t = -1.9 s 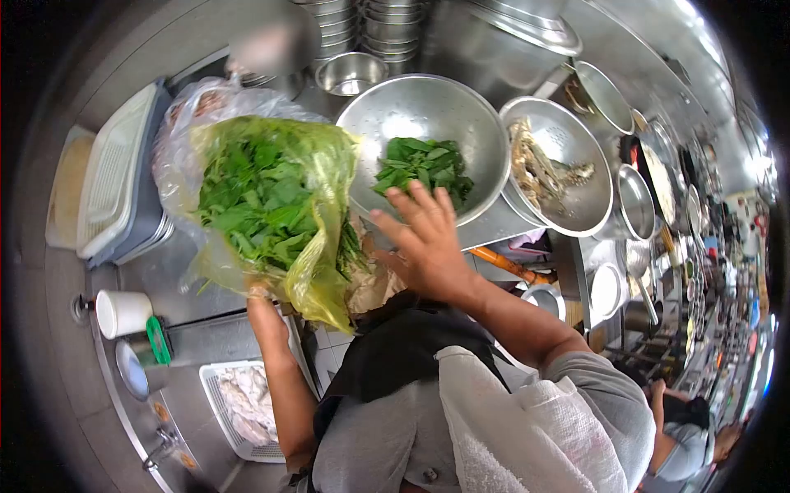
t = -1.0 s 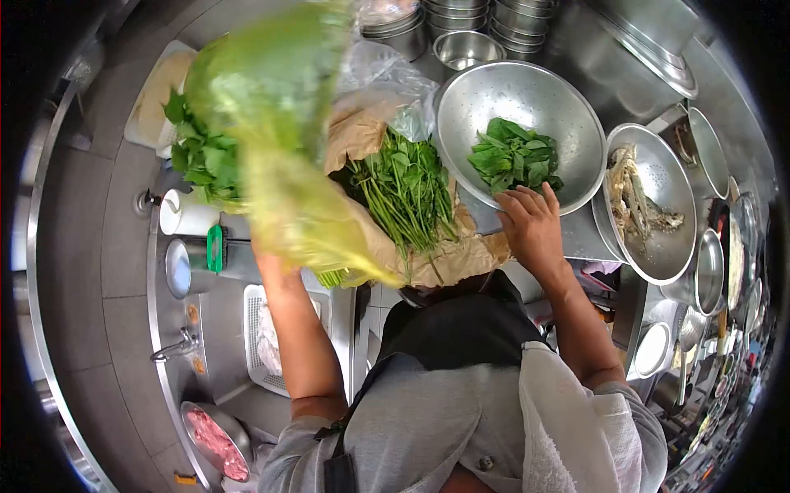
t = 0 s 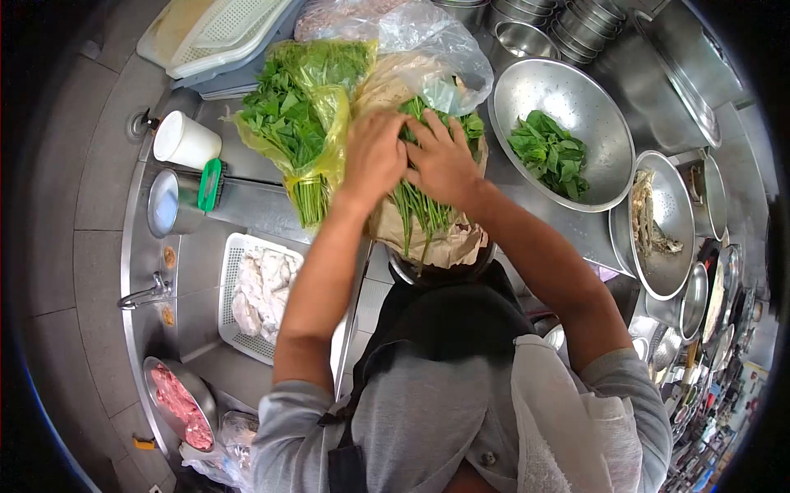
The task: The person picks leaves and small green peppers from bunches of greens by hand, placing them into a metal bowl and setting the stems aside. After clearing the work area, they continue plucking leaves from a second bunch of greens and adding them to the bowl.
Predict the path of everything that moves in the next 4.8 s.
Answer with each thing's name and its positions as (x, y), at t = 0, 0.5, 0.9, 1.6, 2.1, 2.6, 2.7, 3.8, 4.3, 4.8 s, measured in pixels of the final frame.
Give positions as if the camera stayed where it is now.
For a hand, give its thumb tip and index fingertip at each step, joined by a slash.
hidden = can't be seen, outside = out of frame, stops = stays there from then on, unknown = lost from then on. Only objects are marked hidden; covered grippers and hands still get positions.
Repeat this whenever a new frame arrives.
bunch of greens in brown paper: (422, 185) (412, 151) (415, 142) (415, 142) (429, 139) (561, 106) stops
clear plastic bag of meat: (395, 39) (380, 22) outside stops
branched leafy stalks: hidden hidden hidden (424, 118) (446, 34) (478, 50) (497, 48) (534, 62) (518, 45) (509, 47)
left hand: (399, 140)/(405, 116) (347, 54)/(355, 29) (430, 129)/(424, 119) (436, 143)/(421, 145) (422, 82)/(411, 92) (458, 110)/(459, 110) (479, 116)/(479, 116) (516, 130)/(511, 125) (509, 104)/(508, 102) (488, 120)/(485, 114)
right hand: (404, 169)/(405, 137) (414, 160)/(422, 131) (470, 182)/(468, 147) (533, 188)/(532, 161) (457, 195)/(452, 161) (546, 135)/(549, 106) (558, 108)/(560, 86) (544, 134)/(538, 117) (597, 112)/(594, 96) (582, 110)/(579, 93)

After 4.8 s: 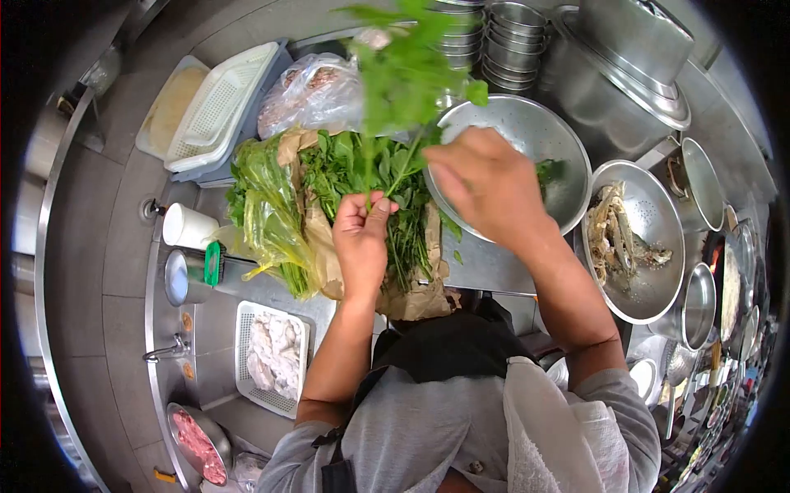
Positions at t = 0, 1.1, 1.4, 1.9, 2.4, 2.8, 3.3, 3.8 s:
branched leafy stalks: (389, 123) (413, 149) (429, 161) (427, 161) (434, 162) (433, 159) (429, 173) (420, 183)
left hand: (382, 201)/(379, 196) (376, 214)/(377, 204) (379, 223)/(382, 214) (383, 220)/(386, 211) (390, 223)/(394, 215) (400, 222)/(402, 211) (373, 223)/(377, 206) (377, 223)/(380, 211)
right hand: (445, 171)/(434, 156) (483, 127)/(471, 100) (499, 131)/(496, 117) (491, 164)/(484, 143) (520, 149)/(515, 133) (476, 168)/(471, 156) (518, 151)/(511, 126) (496, 136)/(492, 122)

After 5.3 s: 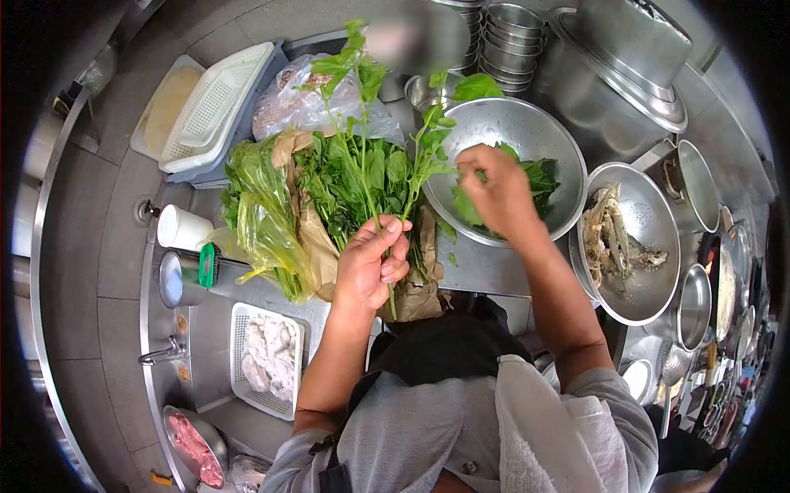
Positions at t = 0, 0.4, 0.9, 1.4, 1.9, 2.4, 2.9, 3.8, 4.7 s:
branched leafy stalks: (389, 166) (392, 164) (384, 180) (396, 175) (390, 177) (397, 192) (415, 201) (424, 215) (431, 216)
left hand: (391, 221)/(402, 225) (389, 234)/(397, 235) (390, 248)/(396, 250) (392, 249)/(399, 251) (372, 246)/(374, 247) (355, 252)/(353, 250) (357, 254)/(354, 247) (368, 255)/(368, 244) (392, 261)/(393, 264)
right hand: (460, 175)/(459, 167) (494, 139)/(489, 120) (474, 169)/(474, 160) (474, 168)/(477, 162) (531, 103)/(534, 82) (471, 143)/(468, 133) (482, 148)/(481, 141) (472, 160)/(467, 152) (462, 188)/(462, 171)

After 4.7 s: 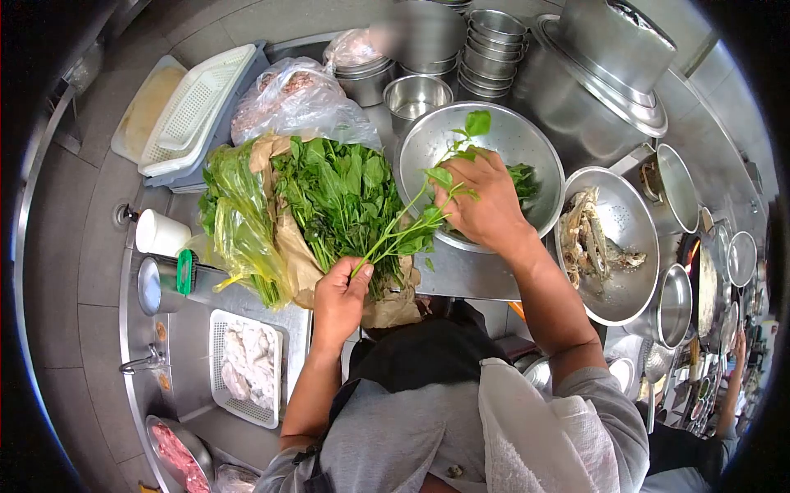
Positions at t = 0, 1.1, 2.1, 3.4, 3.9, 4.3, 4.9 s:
small steel bowl: (417, 99) (417, 99) (417, 99) (417, 99) (417, 99) (408, 89) (298, 35)
branched leafy stalks: (407, 222) (390, 220) (388, 222) (345, 122) (377, 140) stops
left hand: (369, 268)/(370, 270) (341, 264)/(339, 263) (347, 266)/(344, 263) (359, 152)/(362, 150) (395, 121)/(387, 113) (407, 118)/(399, 115) (340, 39)/(323, 30)
right hand: (439, 193)/(439, 177) (461, 176)/(456, 170) (451, 173)/(451, 156) (475, 256)/(463, 250) (481, 262)/(469, 253) (486, 261)/(473, 255) (491, 241)/(475, 233)

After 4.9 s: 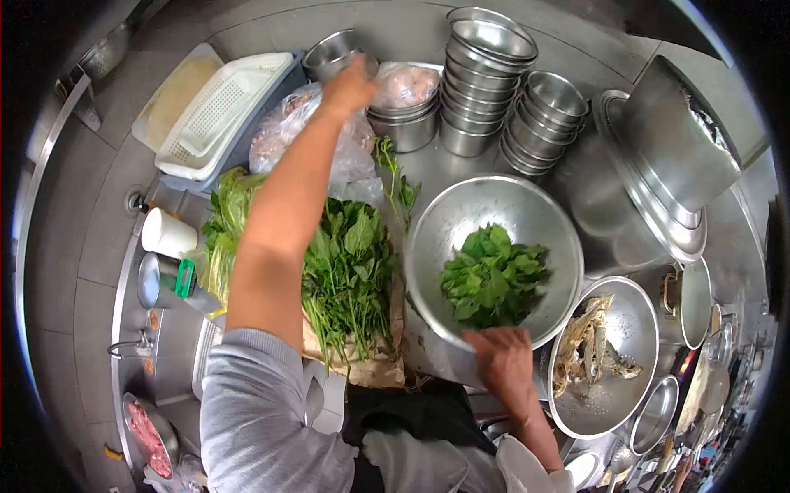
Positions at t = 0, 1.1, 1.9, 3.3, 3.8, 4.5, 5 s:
bunch of greens in brown paper: (348, 281) (294, 259) (301, 284) (298, 266) (294, 273) (305, 260) (305, 260)
long leafy stem: hidden hidden hidden (247, 255) (238, 261) (309, 226) (367, 247)
left hand: (377, 76)/(361, 60) (273, 265)/(241, 234) (312, 363)/(300, 347) (202, 315)/(201, 315) (193, 332)/(194, 325) (268, 296)/(278, 297) (298, 319)/(309, 323)
right hand: (485, 349)/(470, 338) (284, 306)/(307, 276) (406, 329)/(407, 310) (328, 318)/(322, 294) (274, 276)/(271, 246) (429, 233)/(424, 214) (423, 221)/(432, 209)

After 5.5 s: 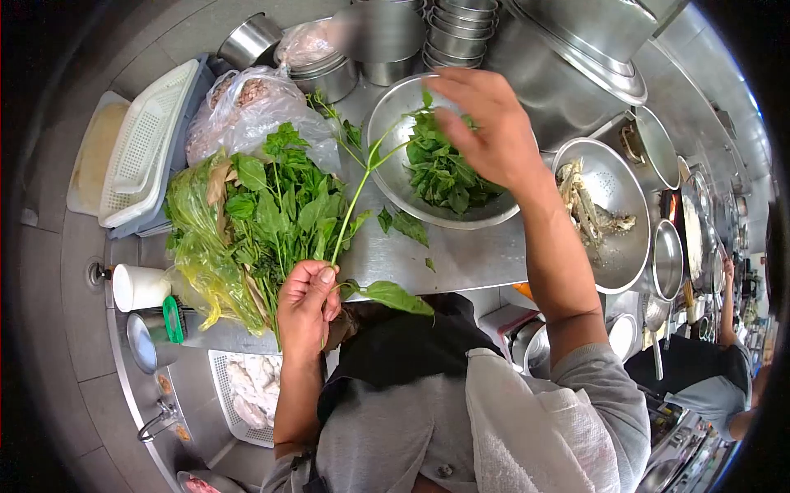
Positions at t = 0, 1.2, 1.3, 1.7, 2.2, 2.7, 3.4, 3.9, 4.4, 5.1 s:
long leafy stem: (362, 185) (362, 200) (367, 193) (392, 170) (360, 165) (367, 157) (357, 184) (357, 184) (357, 184) hidden
leafy sprig with small peppers: hidden hidden hidden hidden hidden hidden (259, 246) (205, 231) (225, 232) (376, 139)
left hand: (326, 269)/(331, 270) (343, 262)/(343, 262) (349, 259)/(347, 258) (356, 261)/(356, 260) (351, 247)/(348, 242) (357, 238)/(349, 230) (271, 274)/(268, 274) (219, 265)/(220, 261) (224, 262)/(225, 255) (355, 163)/(346, 148)
right hand: (441, 110)/(430, 86) (460, 139)/(459, 117) (405, 204)/(392, 181) (377, 258)/(366, 249) (388, 263)/(376, 247) (413, 213)/(405, 211) (372, 273)/(361, 246) (378, 272)/(363, 246) (292, 279)/(284, 253) (413, 142)/(409, 127)

